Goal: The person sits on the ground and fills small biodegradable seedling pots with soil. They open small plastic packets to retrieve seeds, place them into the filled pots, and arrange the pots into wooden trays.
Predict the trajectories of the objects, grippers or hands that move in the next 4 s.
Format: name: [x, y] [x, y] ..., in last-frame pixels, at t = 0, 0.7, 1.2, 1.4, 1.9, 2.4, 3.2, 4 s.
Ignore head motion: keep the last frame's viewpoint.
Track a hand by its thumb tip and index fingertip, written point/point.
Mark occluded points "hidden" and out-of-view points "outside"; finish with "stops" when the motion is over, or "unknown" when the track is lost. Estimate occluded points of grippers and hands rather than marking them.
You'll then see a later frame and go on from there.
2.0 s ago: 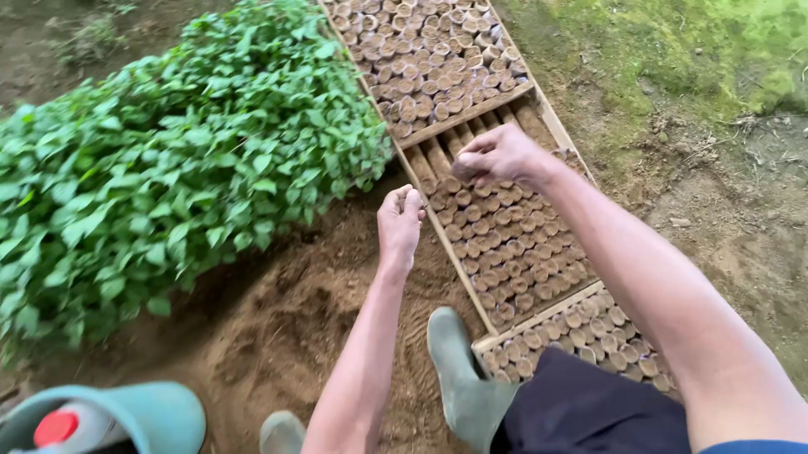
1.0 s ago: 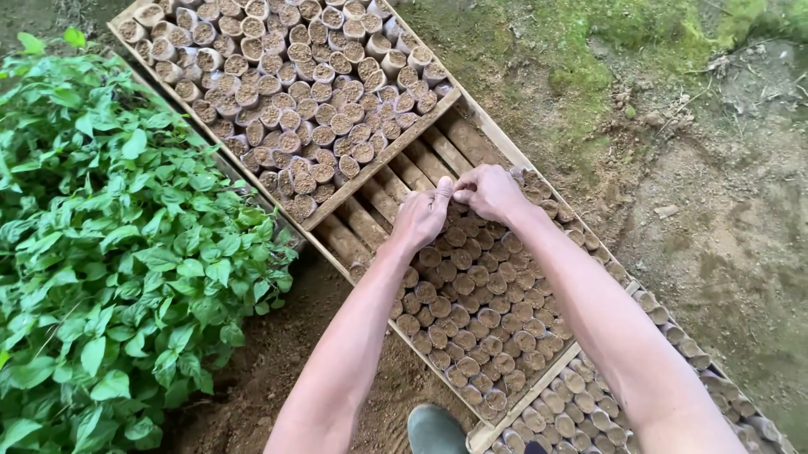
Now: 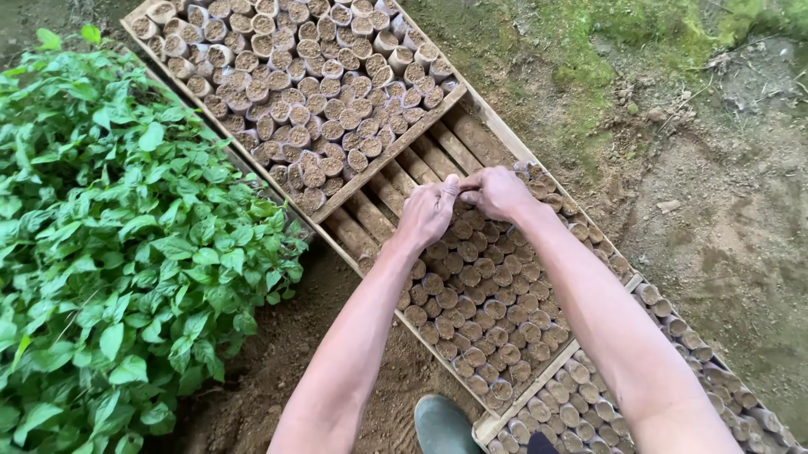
left hand: [453, 179]/[453, 207] [278, 385]/[272, 391] outside outside outside outside outside outside
right hand: [462, 196]/[456, 190] [289, 326]/[286, 310] [247, 409]/[245, 405] [256, 438]/[266, 428] outside outside outside outside

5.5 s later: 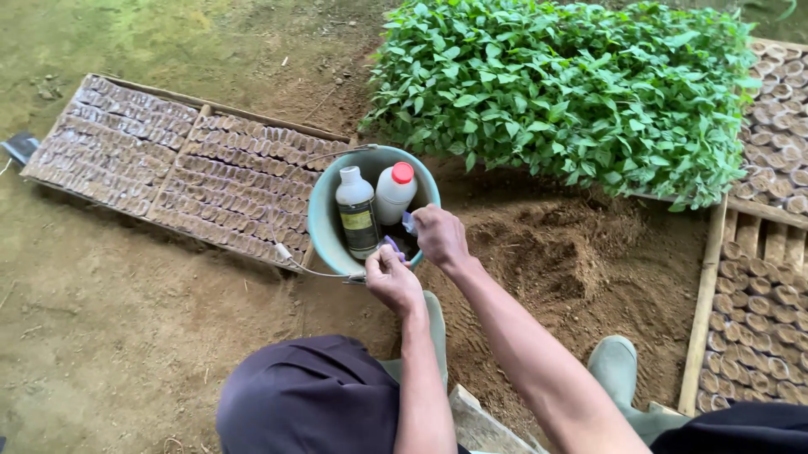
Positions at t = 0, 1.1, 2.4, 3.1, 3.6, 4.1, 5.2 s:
small translucent purple plastic seedling bag: [391, 248] [499, 272] [536, 298] [539, 306] [535, 306] [531, 303] [548, 303]
left hand: [386, 247]/[395, 250] [493, 268]/[496, 260] [535, 289]/[536, 294] [538, 298]/[539, 304] [531, 296]/[532, 302] [510, 285]/[515, 285] [544, 300]/[542, 305]
right hand: [416, 221]/[414, 225] [519, 260]/[508, 265] [530, 306]/[527, 303] [540, 304]/[535, 301] [547, 301]/[539, 306] [543, 302]/[541, 310] [553, 301]/[548, 308]

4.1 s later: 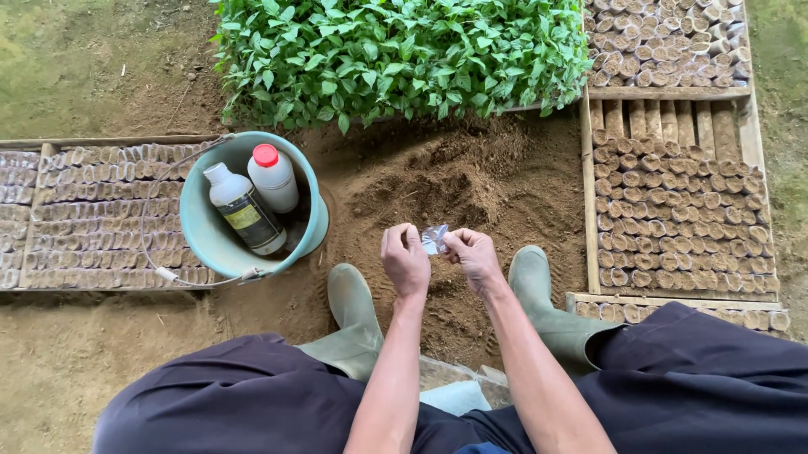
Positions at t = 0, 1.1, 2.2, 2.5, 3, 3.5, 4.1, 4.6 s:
left hand: [409, 228]/[414, 227] [441, 231]/[442, 237] [431, 243]/[433, 239] [436, 241]/[441, 238] [448, 245]/[452, 244] [443, 240]/[445, 240] [434, 238]/[438, 236] [447, 250]/[442, 232]

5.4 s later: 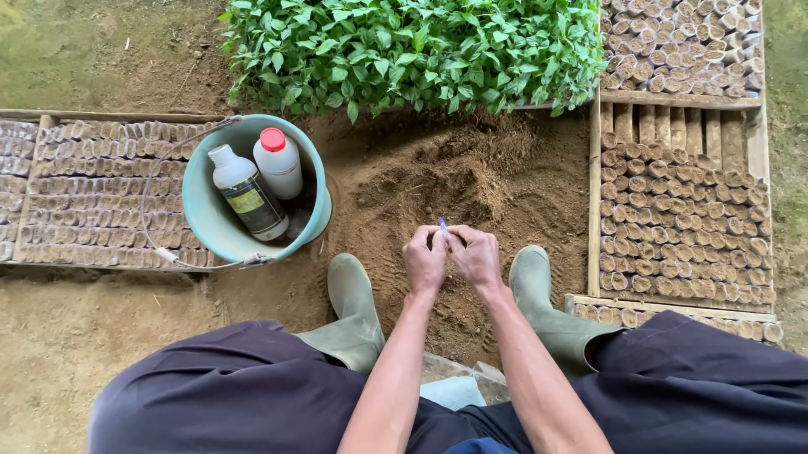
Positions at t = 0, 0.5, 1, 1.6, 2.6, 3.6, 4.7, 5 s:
small translucent purple plastic seedling bag: [443, 228] [443, 236] [411, 228] [406, 226] [419, 231] [410, 223] [432, 224] [430, 225]
left hand: [441, 233]/[445, 232] [440, 242]/[439, 248] [405, 235]/[410, 237] [401, 230]/[405, 233] [415, 234]/[420, 234] [407, 224]/[411, 224] [419, 216]/[431, 219] [424, 215]/[426, 218]
right hand: [450, 236]/[442, 233] [454, 239]/[451, 238] [436, 249]/[450, 232] [429, 248]/[429, 243] [430, 226]/[426, 221] [410, 224]/[413, 220] [432, 222]/[435, 219] [429, 220]/[431, 224]

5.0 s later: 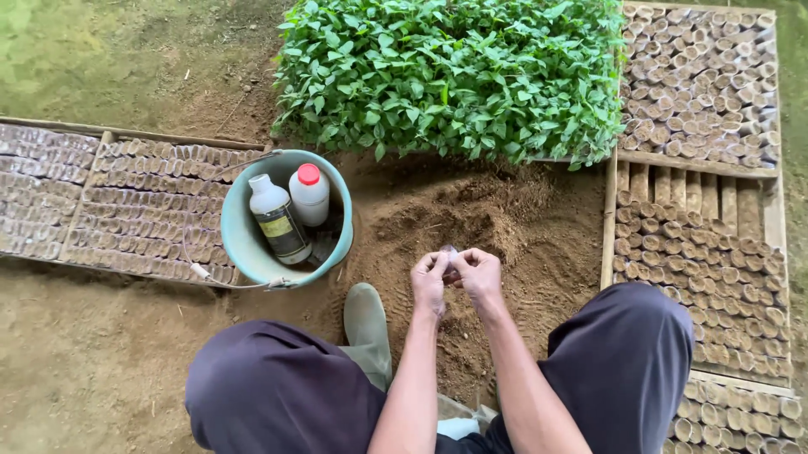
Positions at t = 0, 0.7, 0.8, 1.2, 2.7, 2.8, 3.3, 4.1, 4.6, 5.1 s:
small translucent purple plastic seedling bag: [449, 262] [458, 261] [458, 257] [469, 242] [449, 260] [441, 261] [435, 260] [429, 255] [436, 260] [438, 263]
left hand: [445, 251]/[447, 254] [451, 249]/[453, 254] [450, 248]/[453, 252] [446, 254]/[446, 251] [441, 264]/[441, 268] [434, 265]/[436, 269] [429, 265]/[432, 266] [427, 262]/[430, 262] [431, 261]/[438, 264] [435, 264]/[439, 263]
right hand: [450, 258]/[452, 261] [463, 259]/[463, 256] [465, 255]/[464, 252] [475, 248]/[473, 245] [454, 264]/[454, 262] [457, 258]/[460, 259] [452, 282]/[466, 259] [445, 251]/[443, 247] stops

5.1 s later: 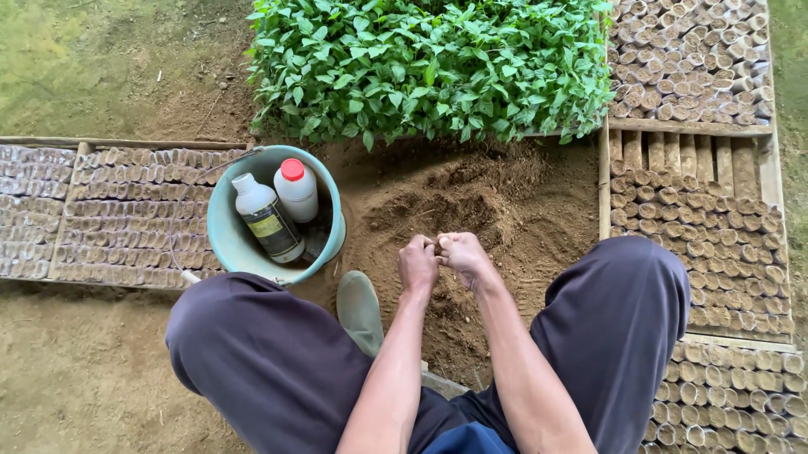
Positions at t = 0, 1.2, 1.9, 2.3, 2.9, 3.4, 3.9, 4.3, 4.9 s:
small translucent purple plastic seedling bag: [436, 248] [436, 252] [432, 247] [428, 252] [419, 248] [421, 242] [425, 243] stops
left hand: [433, 249]/[437, 249] [424, 242]/[426, 237] [421, 242]/[421, 240] [419, 247]/[423, 241] [410, 241]/[415, 236] [407, 238]/[412, 230] [413, 238]/[416, 231] stops
right hand: [444, 240]/[439, 238] [443, 248]/[441, 241] [437, 261]/[439, 259] [440, 245]/[440, 241] [438, 276]/[440, 257] [448, 243]/[448, 240] [435, 232]/[432, 227] [441, 232]/[434, 228] [439, 248]/[429, 241]

